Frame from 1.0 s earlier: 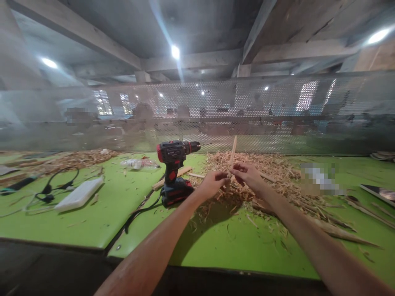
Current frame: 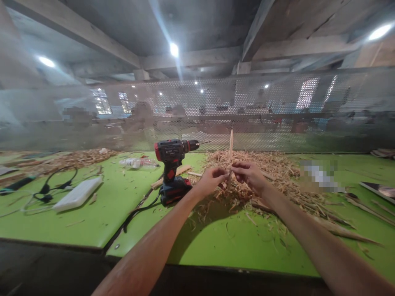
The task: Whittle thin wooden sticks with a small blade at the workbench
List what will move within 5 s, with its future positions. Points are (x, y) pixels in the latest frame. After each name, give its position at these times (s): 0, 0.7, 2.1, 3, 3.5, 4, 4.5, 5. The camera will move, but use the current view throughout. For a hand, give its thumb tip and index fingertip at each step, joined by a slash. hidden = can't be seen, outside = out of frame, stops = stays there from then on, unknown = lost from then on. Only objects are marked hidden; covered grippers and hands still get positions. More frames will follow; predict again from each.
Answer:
pale whittled wooden stick: (231, 152) (228, 155) (216, 166) (237, 165) (236, 166) (235, 166) (238, 162) (239, 166)
left hand: (234, 175)/(228, 177) (233, 175)/(228, 178) (220, 169)/(217, 166) (226, 176)/(226, 182) (232, 173)/(224, 179) (226, 171)/(223, 177) (234, 178)/(227, 185) (233, 179)/(226, 185)
right hand: (230, 169)/(232, 171) (230, 170)/(233, 173) (224, 180)/(225, 181) (247, 159)/(250, 157) (233, 171)/(232, 174) (243, 160)/(246, 163) (230, 171)/(233, 173) (243, 161)/(247, 163)

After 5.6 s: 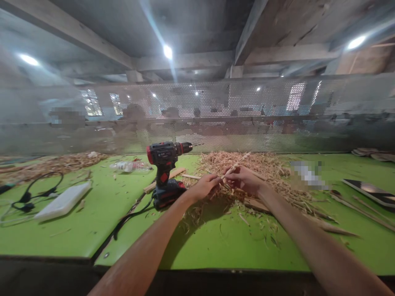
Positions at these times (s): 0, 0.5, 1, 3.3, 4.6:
pale whittled wooden stick: (233, 169) (232, 169) (226, 174) (226, 161) (225, 155)
left hand: (226, 178)/(218, 186) (225, 177)/(218, 185) (224, 179)/(217, 185) (223, 173)/(219, 175) (224, 173)/(223, 174)
right hand: (224, 177)/(225, 174) (246, 158)/(247, 158) (229, 172)/(230, 171) (332, 190)/(344, 190) (223, 163)/(225, 164)

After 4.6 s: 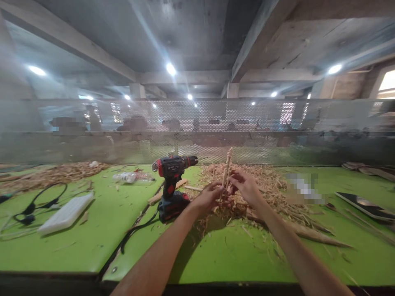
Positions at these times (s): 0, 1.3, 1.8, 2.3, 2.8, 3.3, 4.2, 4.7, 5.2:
thin wooden sliver: hidden hidden (350, 218) (328, 192) (225, 181) (226, 184) (229, 185) (230, 190) (232, 192)
left hand: (226, 186)/(225, 186) (228, 190)/(225, 192) (225, 186)/(222, 189) (230, 189)/(224, 191) (227, 188)/(224, 190) (229, 193)/(226, 193) (231, 196)/(227, 195) (230, 194)/(227, 195) (228, 193)/(226, 194)
right hand: (226, 177)/(227, 177) (365, 208)/(356, 214) (365, 216)/(373, 219) (319, 194)/(318, 197) (224, 183)/(225, 184) (226, 184)/(226, 184) (228, 185)/(227, 185) (228, 184)/(228, 183) (230, 184)/(229, 187)

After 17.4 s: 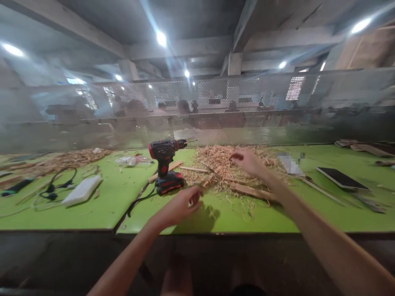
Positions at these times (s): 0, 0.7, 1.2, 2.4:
pale whittled wooden stick: (205, 183) (202, 161) (197, 166) hidden
small slim metal blade: (210, 169) (217, 168) (224, 166) (220, 159)
left hand: (199, 202)/(200, 202) (202, 162)/(205, 163) (203, 153)/(201, 156) unknown
right hand: (227, 163)/(224, 164) (219, 173)/(218, 174) (231, 168)/(225, 166) (227, 167)/(222, 163)

